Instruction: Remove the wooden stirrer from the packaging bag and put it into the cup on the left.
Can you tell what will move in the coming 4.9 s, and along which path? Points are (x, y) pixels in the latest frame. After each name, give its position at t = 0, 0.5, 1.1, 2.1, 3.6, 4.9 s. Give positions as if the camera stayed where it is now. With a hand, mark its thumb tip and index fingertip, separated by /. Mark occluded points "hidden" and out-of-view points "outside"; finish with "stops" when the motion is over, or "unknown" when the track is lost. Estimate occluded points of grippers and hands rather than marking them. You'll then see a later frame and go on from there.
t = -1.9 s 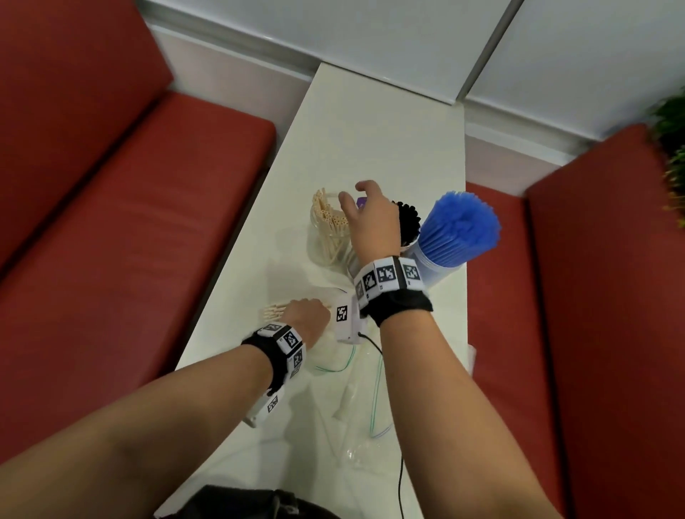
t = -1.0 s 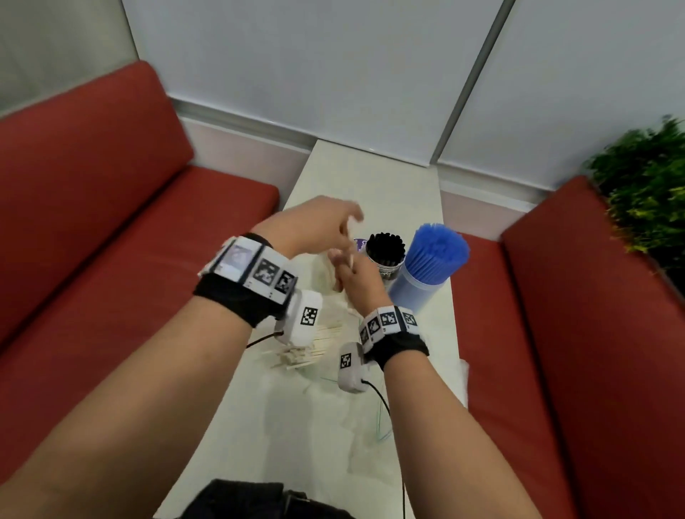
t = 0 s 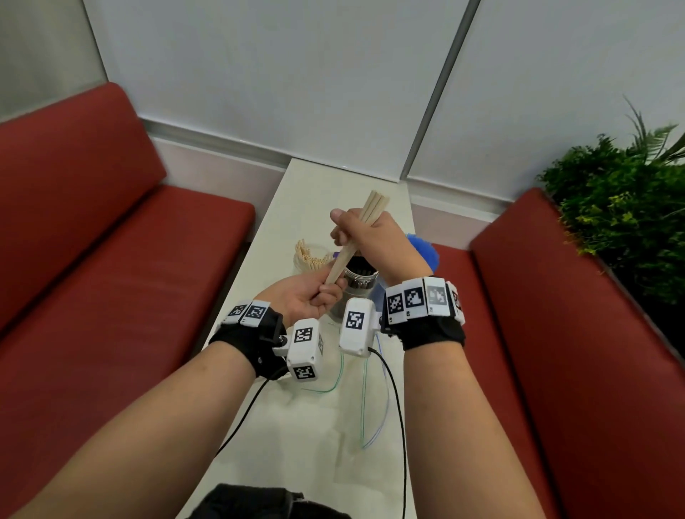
bunch of wooden stirrers: (354, 239) (344, 240) (321, 250) hidden hidden hidden
bunch of wooden stirrers: hidden hidden hidden hidden (355, 253) (318, 247)
left hand: (340, 264)/(342, 278) (307, 287)/(315, 295) (310, 336)/(311, 337) (306, 316)/(302, 318) (337, 269)/(341, 280) (308, 350)/(310, 340)
right hand: (333, 214)/(343, 241) (339, 235)/(341, 237) (317, 246)/(318, 246) (304, 337)/(301, 318) (333, 227)/(342, 255) (318, 246)/(318, 252)

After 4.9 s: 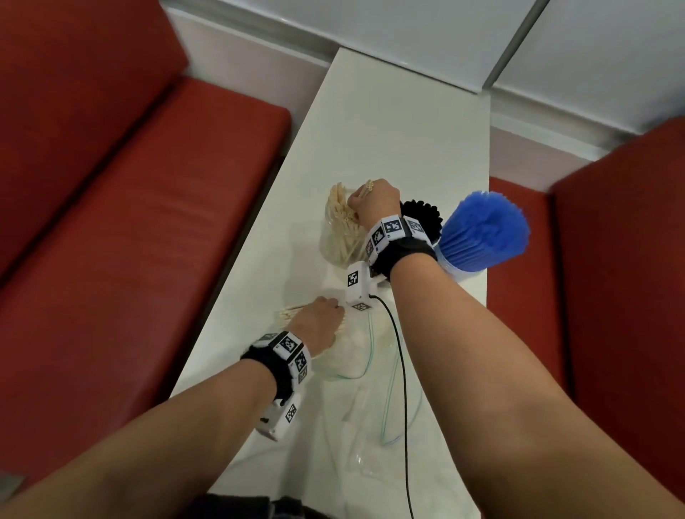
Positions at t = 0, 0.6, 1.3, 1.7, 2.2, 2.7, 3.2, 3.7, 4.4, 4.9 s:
bunch of wooden stirrers: hidden hidden hidden hidden (520, 279) (445, 277) (411, 266) (376, 177) (358, 203) hidden
left hand: (332, 327)/(337, 312) (327, 319)/(326, 323) (354, 287)/(348, 282) (492, 285)/(428, 287) (437, 319)/(445, 353) (408, 295)/(401, 321) (355, 269)/(366, 275) (333, 309)/(338, 307) (322, 315)/(317, 314) (326, 289)/(321, 289)
right hand: (358, 199)/(358, 206) (369, 199)/(372, 188) (338, 303)/(330, 316) (343, 277)/(350, 294) (446, 221)/(485, 309) (424, 229)/(433, 317) (408, 257)/(402, 258) (387, 171)/(376, 179) (348, 193)/(363, 180) (351, 301)/(349, 264)

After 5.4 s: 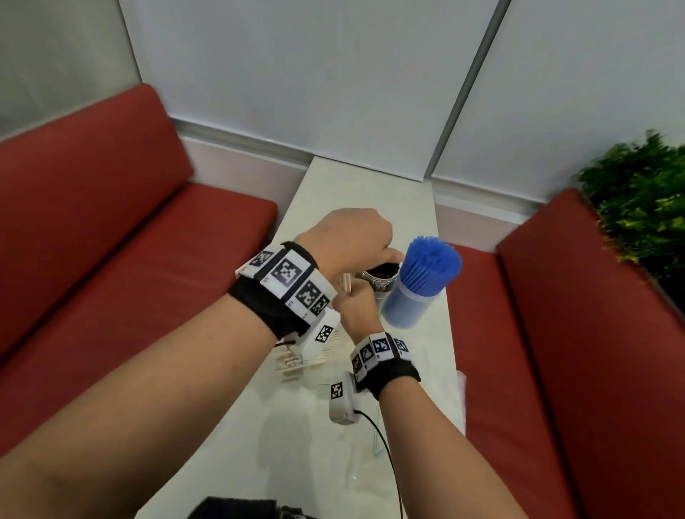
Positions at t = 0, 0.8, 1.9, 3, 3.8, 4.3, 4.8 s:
bunch of wooden stirrers: (348, 282) (392, 250) (372, 223) hidden hidden hidden hidden
bunch of wooden stirrers: hidden hidden hidden hidden hidden (345, 255) (364, 263)
left hand: (400, 256)/(366, 255) (381, 282)/(380, 295) (326, 300)/(331, 308) (317, 339)/(318, 343) (298, 302)/(296, 307) (338, 277)/(339, 290) (362, 289)/(369, 298)
right hand: (324, 280)/(332, 295) (357, 228)/(383, 255) (373, 219)/(369, 221) (326, 243)/(334, 230) (351, 299)/(342, 285) (353, 262)/(341, 274) (388, 248)/(380, 262)

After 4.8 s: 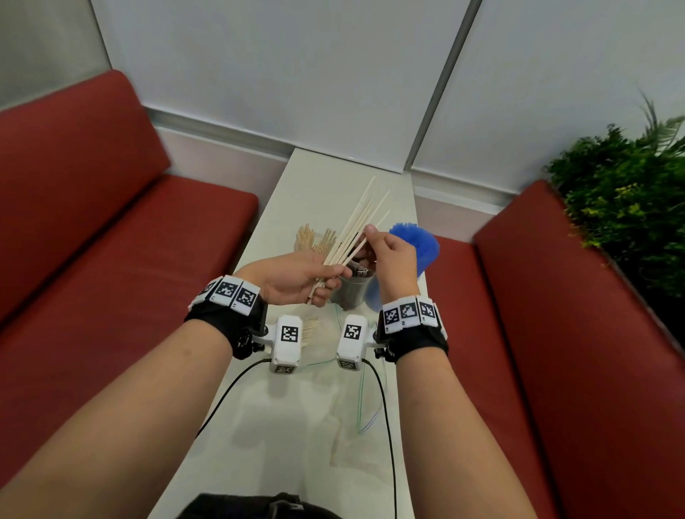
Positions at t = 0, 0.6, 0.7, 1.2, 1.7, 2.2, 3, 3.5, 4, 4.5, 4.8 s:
bunch of wooden stirrers: (345, 245) (352, 248) (356, 252) (342, 245) (348, 256) (322, 242) (326, 232) hidden hidden hidden hidden
left hand: (344, 269)/(350, 278) (347, 276)/(344, 291) (350, 278)/(337, 299) (333, 265)/(343, 272) (334, 267)/(327, 288) (307, 263)/(305, 273) (309, 329)/(308, 320) (293, 325)/(300, 326) (300, 312)/(304, 310) (290, 317)/(290, 322) (276, 279)/(268, 281)
right hand: (368, 230)/(360, 244) (372, 215)/(354, 217) (366, 211)/(346, 220) (334, 202)/(349, 227) (344, 217)/(353, 243) (319, 223)/(323, 231) (325, 221)/(325, 224) (309, 228)/(319, 211) (308, 254)/(317, 237) (331, 282)/(332, 267) (341, 277)/(336, 268)

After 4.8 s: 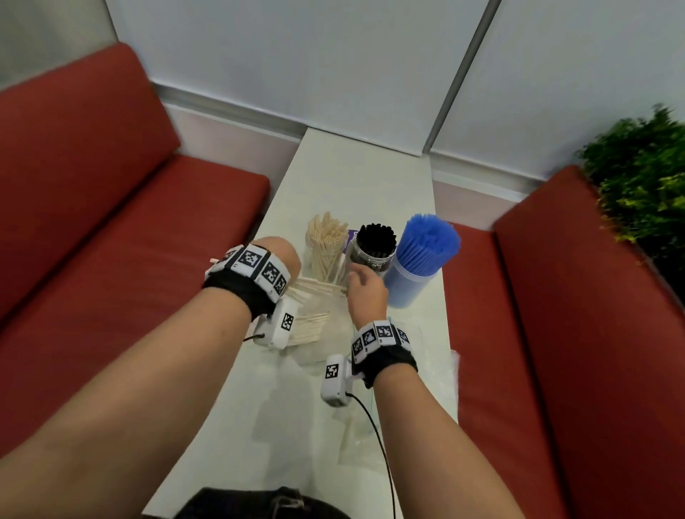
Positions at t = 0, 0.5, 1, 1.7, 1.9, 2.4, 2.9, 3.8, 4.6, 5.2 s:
bunch of wooden stirrers: (306, 287) (342, 268) (371, 245) (368, 207) (378, 244) (384, 244) (363, 267) (344, 209) hidden hidden
bunch of wooden stirrers: hidden hidden hidden hidden hidden hidden hidden hidden (287, 315) (282, 296)
left hand: (285, 275)/(277, 276) (351, 296)/(327, 291) (387, 273)/(367, 271) (410, 225)/(372, 247) (397, 277)/(361, 275) (366, 246)/(377, 268) (342, 280)/(347, 288) (315, 323)/(320, 327) (310, 322)/(312, 327) (301, 301)/(302, 309)
right hand: (354, 273)/(349, 263) (381, 230)/(362, 240) (435, 172)/(409, 162) (384, 237)/(347, 255) (397, 214)/(359, 229) (369, 204)/(392, 236) (347, 258)/(348, 269) (337, 207)/(341, 209) (317, 225)/(325, 202) (344, 267)/(335, 258)

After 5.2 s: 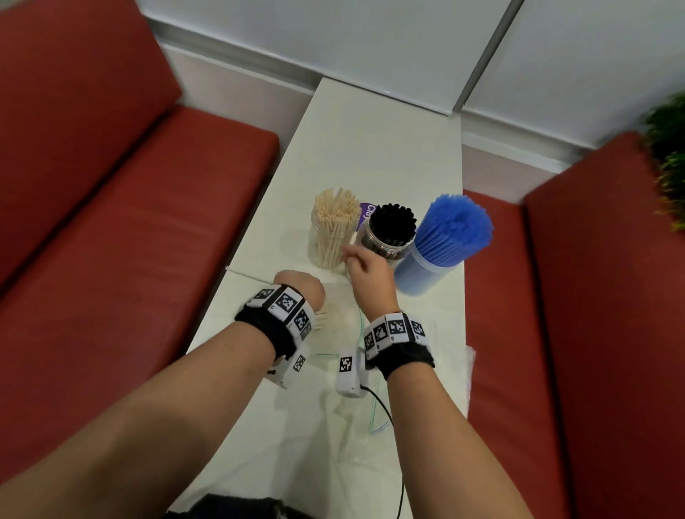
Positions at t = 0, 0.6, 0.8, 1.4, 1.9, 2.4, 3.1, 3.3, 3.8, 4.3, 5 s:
bunch of wooden stirrers: (281, 286) (336, 273) (356, 280) (392, 240) (372, 215) (376, 263) (346, 220) (350, 200) (350, 198) (342, 216) hidden
left hand: (303, 293)/(305, 301) (334, 288)/(310, 290) (376, 308)/(354, 303) (443, 241)/(414, 254) (393, 256)/(364, 277) (365, 282)/(356, 293) (298, 296)/(309, 301) (304, 309)/(322, 310) (326, 312)/(328, 304) (330, 311)/(329, 302) (320, 307)/(322, 303)
right hand: (353, 258)/(343, 246) (372, 248)/(352, 256) (381, 231)/(360, 231) (381, 261)/(334, 290) (424, 211)/(347, 227) (390, 192)/(368, 233) (340, 215)/(344, 216) (346, 191)/(349, 194) (348, 186)/(349, 190) (336, 203)/(347, 207) (308, 210)/(328, 184)

